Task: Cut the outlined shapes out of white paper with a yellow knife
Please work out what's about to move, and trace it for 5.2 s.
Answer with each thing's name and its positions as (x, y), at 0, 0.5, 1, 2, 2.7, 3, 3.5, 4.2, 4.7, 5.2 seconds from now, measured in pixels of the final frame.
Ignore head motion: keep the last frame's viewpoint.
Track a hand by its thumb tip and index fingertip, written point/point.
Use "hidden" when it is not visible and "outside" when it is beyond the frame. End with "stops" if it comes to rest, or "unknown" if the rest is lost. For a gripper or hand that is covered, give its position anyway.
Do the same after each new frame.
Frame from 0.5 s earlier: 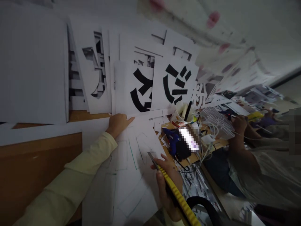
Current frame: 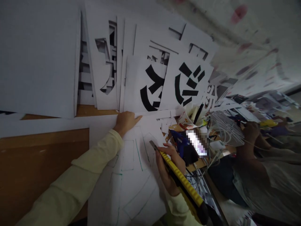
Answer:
yellow utility knife: (180, 179) (155, 145) (153, 143) (144, 144) (143, 144) (143, 143) (144, 139) (146, 133) (150, 128) (152, 131)
right hand: (157, 151)/(156, 149) (141, 130)/(140, 130) (139, 131)/(138, 130) (135, 134)/(133, 133) (134, 134)/(133, 132) (133, 133)/(134, 128) (134, 130)/(133, 130) (135, 128)/(137, 131) (137, 128)/(139, 131) (138, 131)/(141, 135)

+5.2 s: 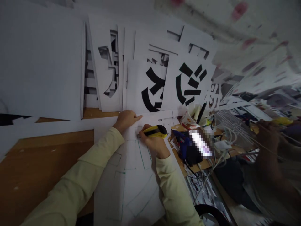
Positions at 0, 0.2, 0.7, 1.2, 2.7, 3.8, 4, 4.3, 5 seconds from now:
yellow utility knife: (153, 131) (155, 133) (185, 150) (161, 162) (161, 166) (161, 169) (161, 171) (163, 175) (169, 186)
right hand: (140, 132)/(143, 135) (140, 132)/(143, 136) (159, 132)/(162, 136) (146, 146)/(146, 147) (145, 149)/(145, 151) (143, 153)/(145, 156) (143, 154)/(146, 158) (145, 157)/(146, 160) (148, 166)/(149, 169)

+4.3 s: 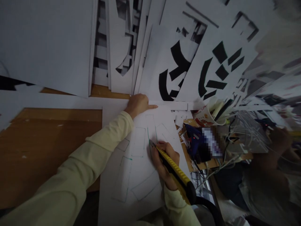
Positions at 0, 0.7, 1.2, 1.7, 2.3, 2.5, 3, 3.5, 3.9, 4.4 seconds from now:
yellow utility knife: (174, 170) (180, 183) (186, 193) (184, 195) (183, 193) (184, 192) (193, 170) (171, 159) (170, 160) (168, 160)
right hand: (155, 148)/(156, 151) (157, 157)/(158, 161) (159, 162)/(159, 167) (160, 165)/(159, 169) (158, 164)/(158, 168) (160, 164)/(159, 168) (170, 144)/(173, 147) (156, 138)/(157, 141) (155, 140)/(156, 143) (153, 141)/(153, 144)

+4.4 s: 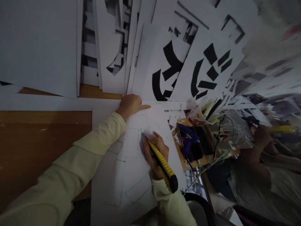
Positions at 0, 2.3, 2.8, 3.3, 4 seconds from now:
yellow utility knife: (161, 161) hidden (183, 173) (178, 161) (177, 157)
left hand: (151, 107)/(138, 110) (151, 106)/(137, 111) (160, 107)/(148, 106) (164, 108)/(153, 108) (164, 107)/(152, 106)

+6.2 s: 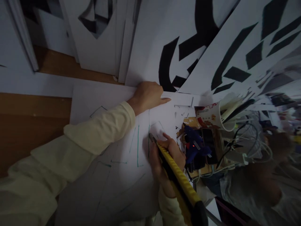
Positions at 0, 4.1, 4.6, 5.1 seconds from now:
yellow utility knife: (177, 176) outside (178, 182) (176, 185)
white paper sheet with green outlines: (123, 163) (108, 169) (109, 170) (108, 172)
left hand: (170, 99)/(156, 96) (165, 100)/(146, 101) (162, 102)/(146, 102) (161, 102)/(146, 100)
right hand: (156, 144)/(155, 145) (181, 202)/(184, 199) (154, 153)/(154, 155) (153, 155)/(152, 155)

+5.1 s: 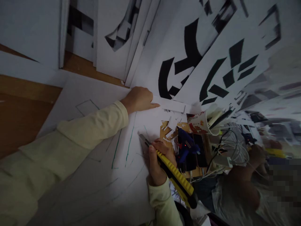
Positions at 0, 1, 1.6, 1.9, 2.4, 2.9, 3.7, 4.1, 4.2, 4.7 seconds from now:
yellow utility knife: (170, 169) (171, 169) (170, 173) (170, 172) (169, 168) (168, 175) (174, 187) (175, 193) (175, 192) (174, 175)
right hand: (151, 146)/(150, 146) (150, 146)/(150, 145) (148, 147)/(148, 150) (147, 146)/(147, 149) (146, 145)/(148, 149) (147, 150)/(150, 155) (149, 159)/(152, 163) (150, 164)/(152, 165) (150, 163)/(152, 163) (151, 156)/(154, 152)

